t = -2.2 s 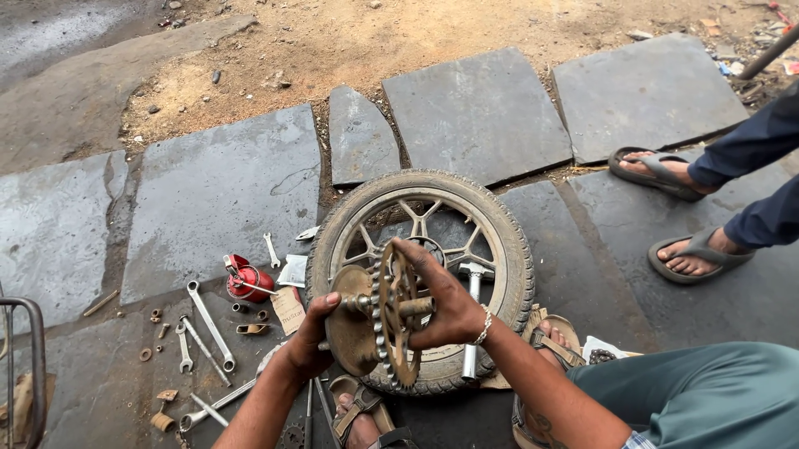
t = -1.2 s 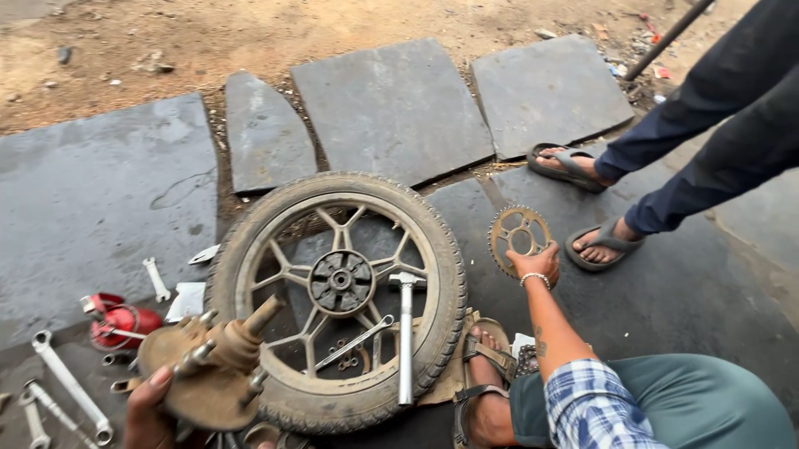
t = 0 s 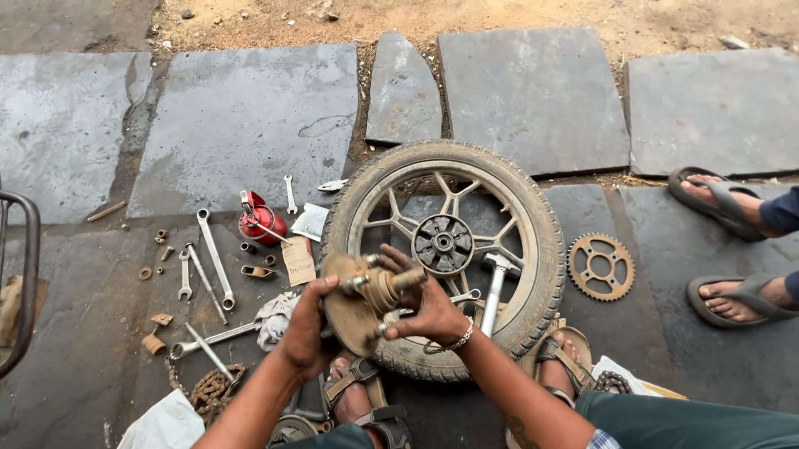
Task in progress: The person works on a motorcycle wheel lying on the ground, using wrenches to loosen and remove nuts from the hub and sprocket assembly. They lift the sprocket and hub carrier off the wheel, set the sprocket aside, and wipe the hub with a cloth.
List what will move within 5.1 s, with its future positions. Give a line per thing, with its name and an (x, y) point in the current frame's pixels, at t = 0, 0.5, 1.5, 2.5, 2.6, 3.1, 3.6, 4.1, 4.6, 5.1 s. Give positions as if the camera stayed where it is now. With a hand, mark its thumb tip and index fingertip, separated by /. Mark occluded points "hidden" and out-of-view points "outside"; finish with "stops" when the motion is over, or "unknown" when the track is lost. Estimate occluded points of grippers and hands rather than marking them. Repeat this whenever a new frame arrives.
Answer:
hub carrier with four studs: (365, 299) (438, 257) (446, 238) (446, 238) (446, 238) (446, 241) (418, 261) (391, 254) (409, 294) (409, 290)
dirty white cloth: (277, 318) (277, 318) (280, 282) (502, 251) (500, 243) (448, 214) (478, 258) (537, 259) (502, 313) (554, 304)
left hand: (331, 278)/(372, 282) (371, 302)/(345, 282) (256, 238)/(240, 211) (439, 295)/(444, 271) (401, 267)/(402, 242) (380, 282)/(373, 246) (394, 243)/(402, 225) (362, 229)/(371, 224) (387, 245)/(405, 246) (398, 233)/(413, 249)
right hand: (387, 331)/(383, 253) (432, 268)/(445, 230) (304, 295)/(303, 290) (492, 244)/(501, 241) (489, 243)/(502, 236) (452, 225)/(461, 212) (448, 230)/(465, 207) (512, 198)/(497, 198) (434, 267)/(421, 250) (445, 259)/(434, 228)

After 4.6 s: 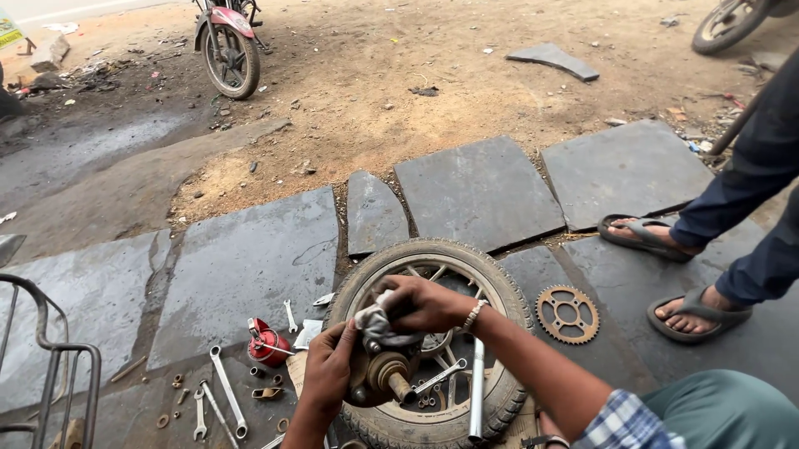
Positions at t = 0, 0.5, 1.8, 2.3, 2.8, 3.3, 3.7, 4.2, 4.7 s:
hub carrier with four studs: (381, 368) (376, 361) (362, 355) (348, 342) (344, 343) (343, 344) (341, 331) (349, 320) (345, 313)
dirty white cloth: (381, 324) (386, 313) (415, 272) (404, 288) (417, 306) (420, 292) (374, 321) (379, 355) (371, 363)
left hand: (352, 327)/(368, 326) (355, 313)/(372, 325) (318, 331)/(333, 333) (302, 321)/(325, 317) (296, 321)/(315, 321) (293, 321)/(310, 322) (296, 314)/(316, 313) (302, 308)/(325, 313) (299, 309)/(320, 320)
right hand: (388, 334)/(376, 323) (387, 322)/(377, 301) (422, 275)/(413, 268) (404, 285)/(413, 253) (412, 343)/(430, 342) (392, 339)/(384, 337) (391, 337)/(373, 323) (361, 335)/(370, 317) (367, 325)/(369, 322)

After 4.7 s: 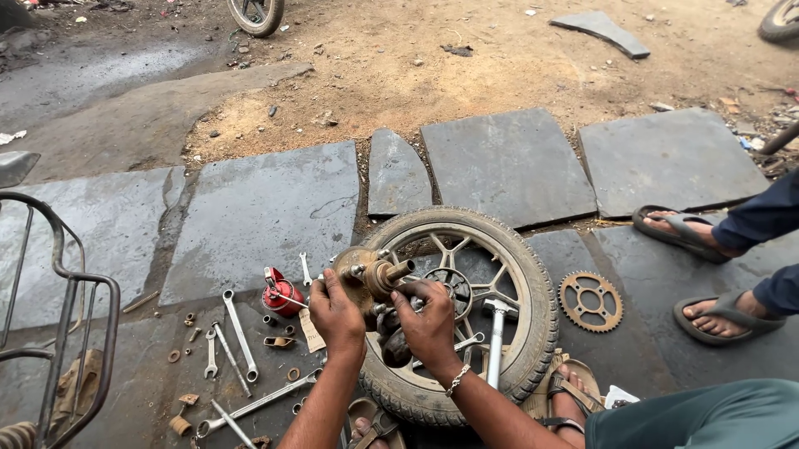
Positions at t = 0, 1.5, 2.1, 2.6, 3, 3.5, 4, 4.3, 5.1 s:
hub carrier with four studs: (371, 281) (385, 292) (389, 294) (394, 297) (374, 281) (376, 277) (376, 278) (366, 266) (371, 276)
dirty white cloth: (396, 334) (429, 320) (418, 315) (450, 343) (480, 416) (366, 295) (437, 259) (405, 276) (408, 284)
left hand: (325, 271)/(345, 285) (355, 267)/(358, 292) (366, 268)/(364, 290) (373, 269)/(368, 290) (333, 260)/(347, 282) (330, 266)/(350, 269) (325, 264)/(346, 274) stops
right hand: (395, 295)/(397, 292) (415, 282)/(418, 275) (404, 316)/(408, 300) (430, 293)/(437, 291) (436, 400)/(425, 386) (380, 317)/(379, 290) (451, 269)/(458, 250) (408, 317)/(407, 307) (422, 296)/(430, 302)

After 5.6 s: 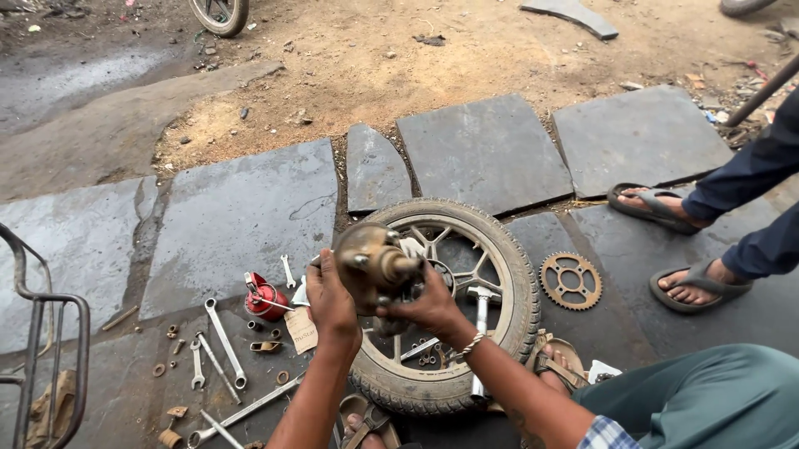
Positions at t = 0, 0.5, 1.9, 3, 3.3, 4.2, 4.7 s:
hub carrier with four studs: (376, 266) (380, 271) (352, 274) (352, 278) (373, 277) (350, 255) (366, 271)
dirty white cloth: (402, 299) (413, 234) (396, 252) (388, 287) (381, 259) (382, 250) (385, 243)
left hand: (315, 257)/(335, 255) (343, 252)/(361, 251) (302, 261)/(334, 247) (300, 268)/(328, 256) (325, 258)/(352, 252) (307, 261)/(331, 255) (331, 250)/(349, 255)
right hand: (381, 312)/(396, 259) (412, 300)/(398, 235) (406, 292)/(394, 293) (377, 323)/(380, 301) (385, 306)/(383, 281) (361, 279)/(372, 266) (413, 260)/(411, 246)

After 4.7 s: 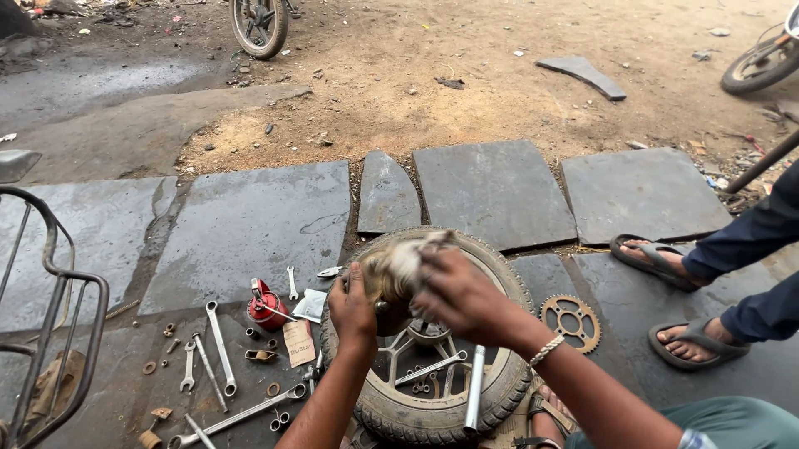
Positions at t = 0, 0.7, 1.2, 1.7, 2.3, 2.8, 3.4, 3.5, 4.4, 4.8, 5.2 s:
hub carrier with four studs: (381, 289) (409, 300) (389, 289) (372, 283) (380, 293) (388, 289) (384, 287) (377, 285) (414, 307) (399, 301) (363, 300)
dirty white cloth: (409, 262) (446, 340) (493, 287) (403, 336) (422, 303) (433, 284) (427, 277) (421, 318) (458, 285) (463, 284) (413, 295)
left hand: (351, 263)/(365, 272) (411, 280)/(394, 280) (340, 268)/(366, 265) (321, 274)/(350, 266) (329, 275)/(356, 273) (339, 268)/(368, 263) (334, 272)/(363, 267) (324, 272)/(351, 262) (378, 280)/(417, 287) (371, 289)/(388, 286) (375, 278)/(387, 271)
right hand: (434, 282)/(433, 268) (430, 331)/(428, 320) (489, 270)/(492, 271) (408, 345)/(403, 338) (436, 322)/(416, 321) (431, 314)/(421, 291) (425, 303)/(422, 293) (421, 339)/(416, 336) (442, 301)/(438, 281) (463, 278)/(485, 249) (406, 314)/(404, 294)

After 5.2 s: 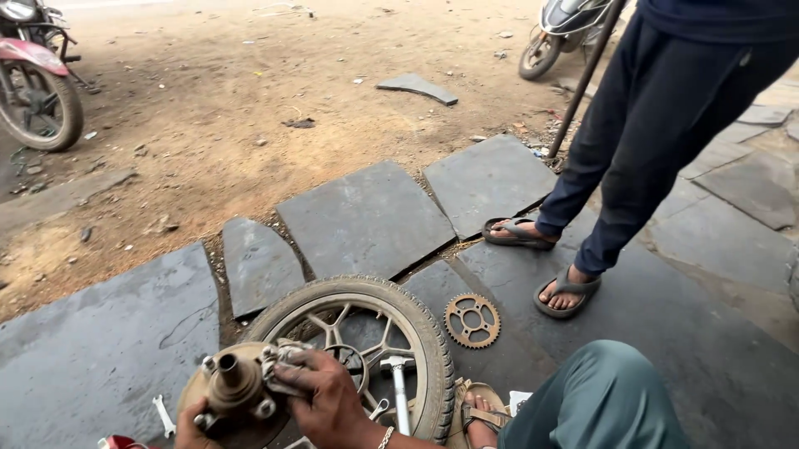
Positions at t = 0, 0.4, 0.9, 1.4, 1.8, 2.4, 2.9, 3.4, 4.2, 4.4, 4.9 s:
hub carrier with four studs: (237, 393) (255, 388) (257, 385) (258, 389) (258, 382) (241, 375) (250, 381) (255, 375) (245, 375) (254, 386) (294, 417)
dirty white cloth: (286, 367) (297, 333) (301, 325) (315, 308) (319, 363) (302, 389) (306, 342) (313, 342) (306, 403) (333, 346) (355, 328)
left hand: (243, 363)/(258, 347) (211, 390)/(226, 372) (212, 381)/(229, 365) (213, 385)/(235, 364) (215, 386)/(211, 379) (202, 386)/(195, 376) (206, 385)/(216, 375) (213, 380)/(222, 373) (207, 379)/(217, 364) (198, 396)/(231, 373) (237, 421)/(259, 384)
right hand: (283, 392)/(275, 371) (308, 340)/(293, 331) (301, 360)/(286, 355) (326, 327)/(310, 324) (311, 376)/(301, 374) (312, 390)/(297, 391) (315, 358)/(305, 350) (323, 348)/(306, 330) (324, 410)/(313, 413) (347, 337)/(332, 323) (373, 305)/(366, 313)

